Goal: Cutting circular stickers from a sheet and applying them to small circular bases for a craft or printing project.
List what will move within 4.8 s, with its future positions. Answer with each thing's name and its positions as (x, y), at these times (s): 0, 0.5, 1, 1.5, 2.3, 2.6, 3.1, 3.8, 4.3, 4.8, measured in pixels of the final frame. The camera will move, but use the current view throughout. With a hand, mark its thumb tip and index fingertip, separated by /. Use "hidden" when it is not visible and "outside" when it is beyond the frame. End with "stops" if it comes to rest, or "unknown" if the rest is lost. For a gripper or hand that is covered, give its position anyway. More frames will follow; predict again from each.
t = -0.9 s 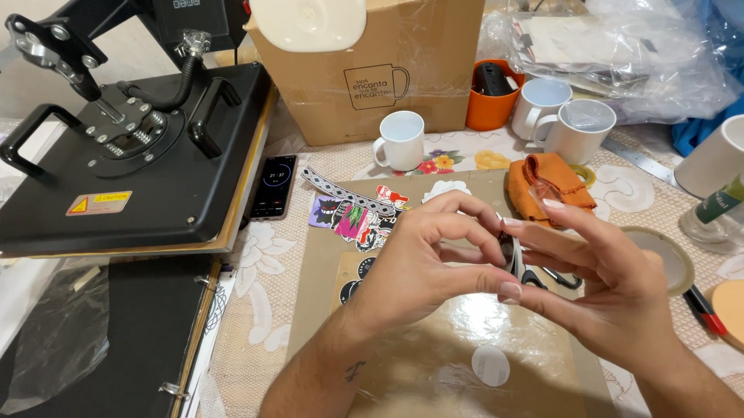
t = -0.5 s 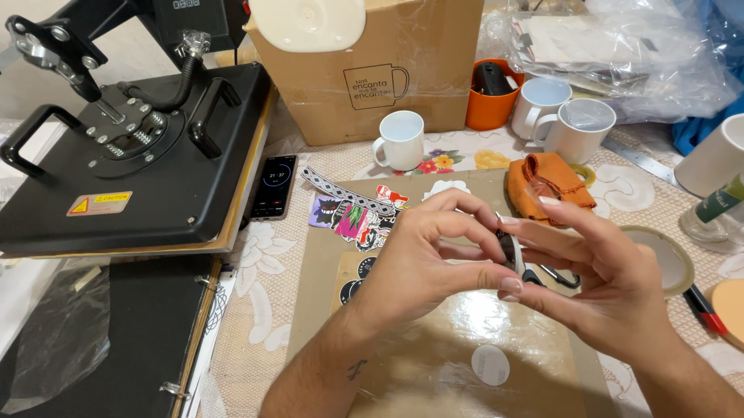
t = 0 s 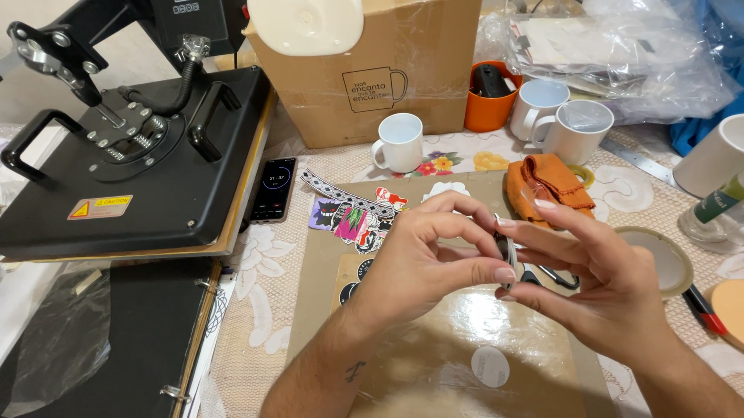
round black sticker: (506, 250) (508, 250) (522, 255) (519, 240) (511, 240) (521, 249) (513, 252) (508, 238) (510, 241) (502, 217)
white round backing disc: hidden hidden hidden (488, 226) (489, 285) stops
left hand: (510, 272)/(504, 259) (513, 277)/(508, 262) (501, 263)/(505, 258) (467, 226)/(466, 210) (503, 256)/(501, 217) (508, 261)/(494, 254) (516, 288)/(511, 263) (522, 276)/(516, 234) (525, 288)/(514, 227) (497, 237)/(502, 231)
right hand: (512, 302)/(540, 209) (513, 306)/(545, 204) (520, 292)/(553, 198) (511, 269)/(516, 192) (498, 267)/(543, 224) (519, 299)/(597, 212) (520, 300)/(585, 210) (538, 263)/(568, 202) (534, 266)/(557, 189) (529, 252)/(571, 188)

